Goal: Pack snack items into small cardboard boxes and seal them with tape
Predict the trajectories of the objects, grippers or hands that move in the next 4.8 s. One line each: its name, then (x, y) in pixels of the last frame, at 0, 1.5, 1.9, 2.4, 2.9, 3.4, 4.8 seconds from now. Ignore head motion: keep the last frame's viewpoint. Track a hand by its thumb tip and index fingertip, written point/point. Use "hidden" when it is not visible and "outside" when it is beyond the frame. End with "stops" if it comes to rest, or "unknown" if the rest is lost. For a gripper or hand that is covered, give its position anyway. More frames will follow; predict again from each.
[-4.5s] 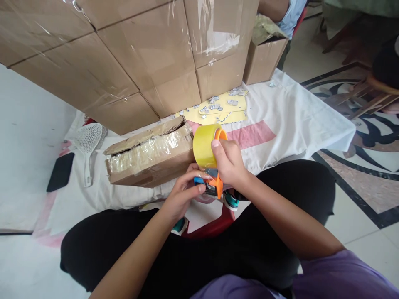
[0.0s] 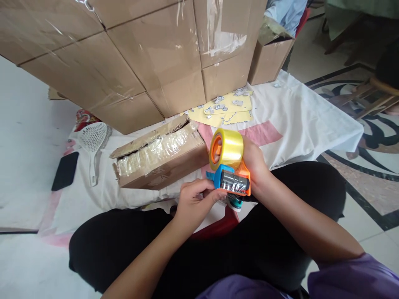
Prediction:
orange and blue tape dispenser with yellow roll: (229, 163) hidden (232, 158) (257, 128) (231, 125) stops
strip of clear tape: hidden hidden hidden (226, 195) (206, 180) (186, 167) (177, 135)
left hand: (226, 189)/(221, 197) (228, 186)/(224, 196) (223, 182)/(222, 190) (224, 184)/(224, 193) (203, 179)/(203, 174) (181, 174)/(185, 168) (189, 176)/(188, 152)

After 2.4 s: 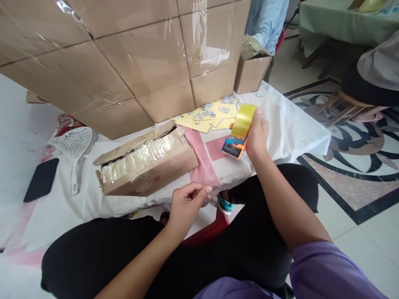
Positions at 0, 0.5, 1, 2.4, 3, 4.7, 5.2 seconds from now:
orange and blue tape dispenser with yellow roll: (241, 133) (218, 130) stops
strip of clear tape: (212, 198) (192, 184) (171, 171) (163, 141) (173, 138) hidden hidden
left hand: (210, 187)/(210, 196) (189, 183)/(189, 178) (167, 178)/(172, 173) (175, 180)/(174, 156) (186, 173)/(182, 153) unknown
right hand: (265, 106)/(242, 118) (212, 122)/(215, 120) (178, 177)/(163, 158) (149, 132)/(162, 131) (166, 133)/(166, 122) (234, 100)/(230, 101) (234, 97)/(234, 101)

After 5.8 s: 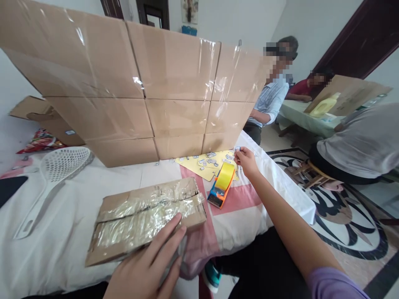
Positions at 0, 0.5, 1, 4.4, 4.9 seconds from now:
small cardboard box with worn taped flaps: (148, 219) (136, 214) (126, 207) (135, 202) (140, 200)
small white label sticker: (237, 152) (231, 169) (171, 220) (179, 210) hidden
left hand: (173, 256)/(183, 229) (141, 236)/(150, 227) (68, 201)/(58, 189) unknown
right hand: (236, 146)/(239, 152) (230, 168)/(227, 170) (175, 221)/(171, 223) (180, 223)/(174, 206) (167, 245)/(187, 184)

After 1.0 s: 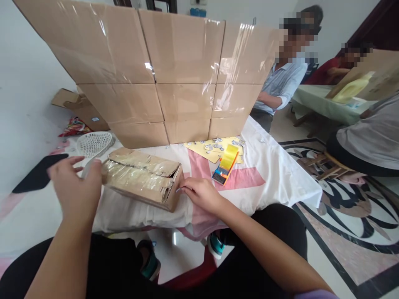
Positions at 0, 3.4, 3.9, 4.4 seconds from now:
small cardboard box with worn taped flaps: (143, 178) (151, 175) (156, 174) (248, 116)
small white label sticker: (180, 189) (186, 183) hidden hidden
right hand: (183, 190)/(180, 192) (187, 193)/(183, 180) (177, 207)/(194, 161) (251, 158)/(308, 127)

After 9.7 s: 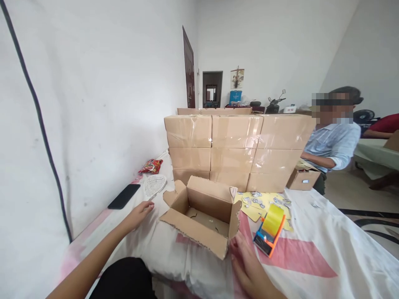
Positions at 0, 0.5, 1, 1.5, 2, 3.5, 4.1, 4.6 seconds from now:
small cardboard box with notched side flaps: (203, 216) (201, 218) (201, 218) (201, 218) (201, 218) (209, 220) (210, 226) (217, 227)
red snack packet: (151, 166) (149, 164) (147, 162) (144, 165) (202, 201) (206, 217) (206, 217) hidden

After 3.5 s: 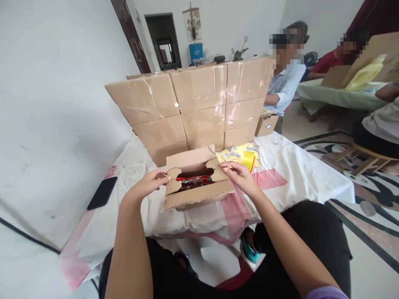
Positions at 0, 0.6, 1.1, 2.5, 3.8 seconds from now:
orange and blue tape dispenser with yellow roll: (248, 162) (248, 162) (248, 162) (246, 170) (249, 190)
small cardboard box with notched side flaps: (196, 180) (195, 184) (202, 184) (201, 181) (190, 185)
left hand: (173, 178)/(170, 176) (178, 168)/(176, 170) (186, 171)/(184, 170) (229, 200)/(234, 199) (247, 215)/(238, 196)
right hand: (225, 169)/(221, 168) (229, 173)/(224, 161) (230, 176)/(233, 156) (256, 162)/(258, 161) (250, 173)/(247, 180)

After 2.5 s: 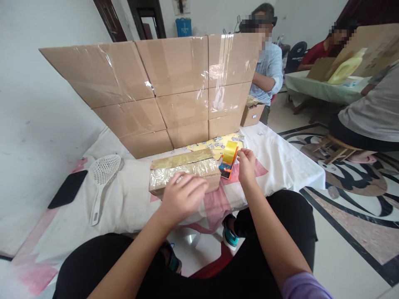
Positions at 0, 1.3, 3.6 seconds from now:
orange and blue tape dispenser with yellow roll: (229, 160) (229, 181) (235, 167)
small cardboard box with notched side flaps: (184, 172) (175, 177) (175, 177)
left hand: (206, 192)/(211, 191) (226, 205)/(218, 187) (237, 213)/(230, 213)
right hand: (238, 152)/(241, 150) (230, 163)/(228, 171) (250, 151)/(248, 163)

